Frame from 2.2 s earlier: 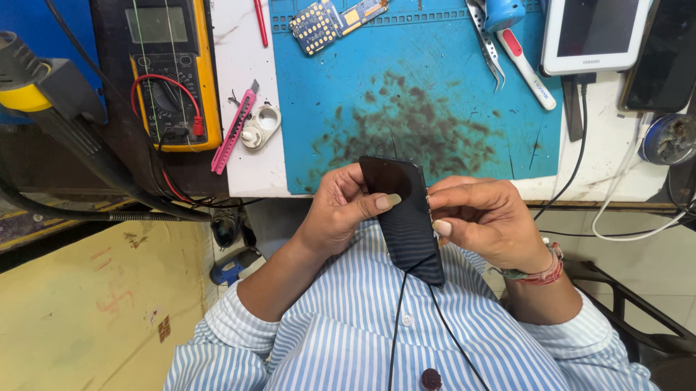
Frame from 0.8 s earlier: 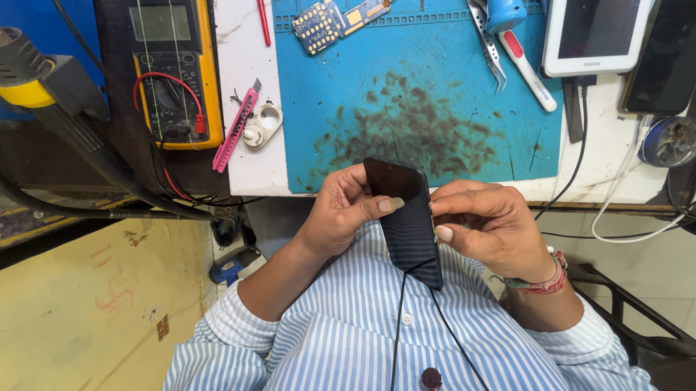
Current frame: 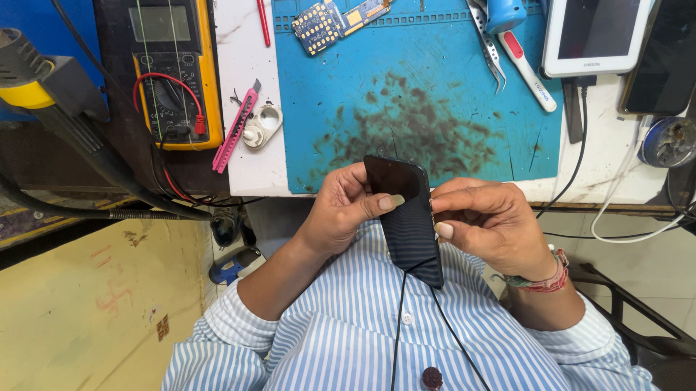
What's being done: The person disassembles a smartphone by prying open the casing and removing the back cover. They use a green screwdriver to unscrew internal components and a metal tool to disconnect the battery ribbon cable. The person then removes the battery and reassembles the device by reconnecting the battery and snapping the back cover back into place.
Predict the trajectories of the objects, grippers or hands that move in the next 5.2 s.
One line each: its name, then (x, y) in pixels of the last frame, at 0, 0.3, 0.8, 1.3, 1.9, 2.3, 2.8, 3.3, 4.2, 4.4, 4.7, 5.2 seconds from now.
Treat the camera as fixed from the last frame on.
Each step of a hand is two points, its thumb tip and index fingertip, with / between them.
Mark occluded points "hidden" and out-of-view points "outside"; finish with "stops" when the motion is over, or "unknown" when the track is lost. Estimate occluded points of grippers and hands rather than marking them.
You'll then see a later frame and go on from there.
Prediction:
black smartphone with open back: (405, 220) (405, 221) (404, 221) (405, 219) (404, 220) (404, 220) (404, 219) (403, 205) (422, 236) (422, 236) (418, 239) (401, 223)
left hand: (392, 200)/(403, 178) (391, 201)/(403, 179) (392, 201)/(404, 178) (391, 200)/(403, 179) (391, 199)/(401, 179) (391, 200)/(401, 180) (391, 200)/(402, 179) (388, 199)/(391, 178) (430, 272)/(444, 266) (427, 275)/(443, 269) (402, 281)/(421, 257) (408, 236)/(403, 216)
right hand: (444, 229)/(431, 206) (442, 230)/(429, 207) (442, 232)/(426, 208) (443, 229)/(428, 206) (442, 227)/(429, 205) (442, 227)/(428, 205) (442, 227)/(427, 205) (448, 222)/(436, 193) (433, 230)/(430, 216) (432, 228)/(429, 219) (430, 230)/(428, 218) (444, 239)/(434, 231)

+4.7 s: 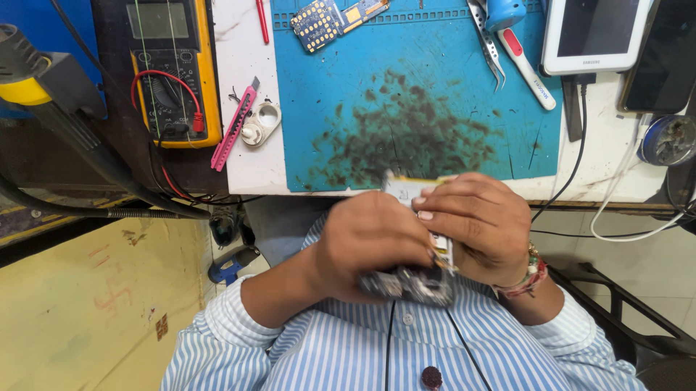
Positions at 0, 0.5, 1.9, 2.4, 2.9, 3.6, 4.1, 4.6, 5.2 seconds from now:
black smartphone with open back: (415, 237) (398, 221) (392, 217) stops
left hand: (399, 279)/(418, 254) (405, 233)/(401, 214) (397, 223)/(395, 207) stops
right hand: (428, 228)/(425, 215) (442, 236)/(432, 229) (433, 232)/(422, 223) stops

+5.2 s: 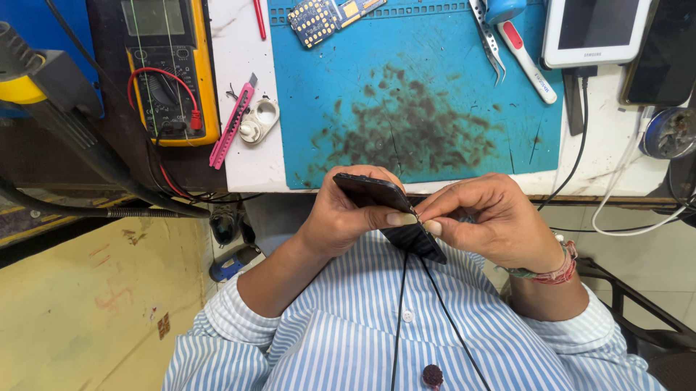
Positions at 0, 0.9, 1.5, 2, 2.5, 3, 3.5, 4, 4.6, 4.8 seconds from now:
black smartphone with open back: (395, 215) (395, 215) (394, 214) (392, 215) (377, 183) (394, 172) (379, 196) (398, 213) (406, 222) (407, 227)
left hand: (399, 220)/(399, 202) (399, 220)/(399, 202) (399, 219)/(399, 200) (398, 221)/(398, 203) (383, 169)/(382, 157) (380, 182)/(372, 122) (385, 206)/(418, 141) (366, 178)/(415, 178) (389, 209)/(407, 195) (386, 203)/(420, 210)
right hand: (435, 229)/(424, 219) (435, 229)/(424, 220) (436, 228)/(424, 218) (435, 228)/(423, 219) (417, 216)/(406, 195) (410, 215)/(414, 186) (400, 223)/(406, 206) (426, 195)/(433, 182) (435, 205)/(443, 193) (433, 211)/(443, 205)

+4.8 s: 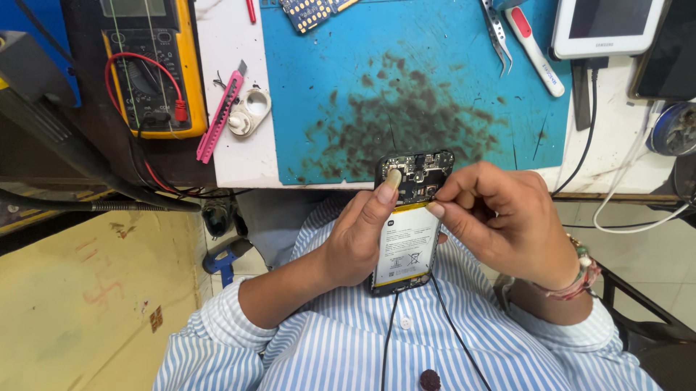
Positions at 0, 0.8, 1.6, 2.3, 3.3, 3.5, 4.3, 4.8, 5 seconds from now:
black smartphone with open back: (409, 224) (412, 231) (407, 231) (416, 119) stops
left hand: (388, 198)/(423, 205) (378, 185)/(435, 197) (369, 161)/(439, 172) (385, 189)/(411, 172) (377, 158)/(358, 79) (378, 162)/(357, 87) (378, 155)/(371, 112) (374, 155)/(368, 118) (373, 155)/(367, 118)
right hand: (437, 207)/(447, 202) (452, 216)/(466, 207) (460, 195)/(463, 187) (441, 159)/(442, 110) (652, 104)/(687, 96) (675, 119)/outside (428, 159)/(440, 148) (420, 160)/(432, 151) (419, 160)/(430, 152)

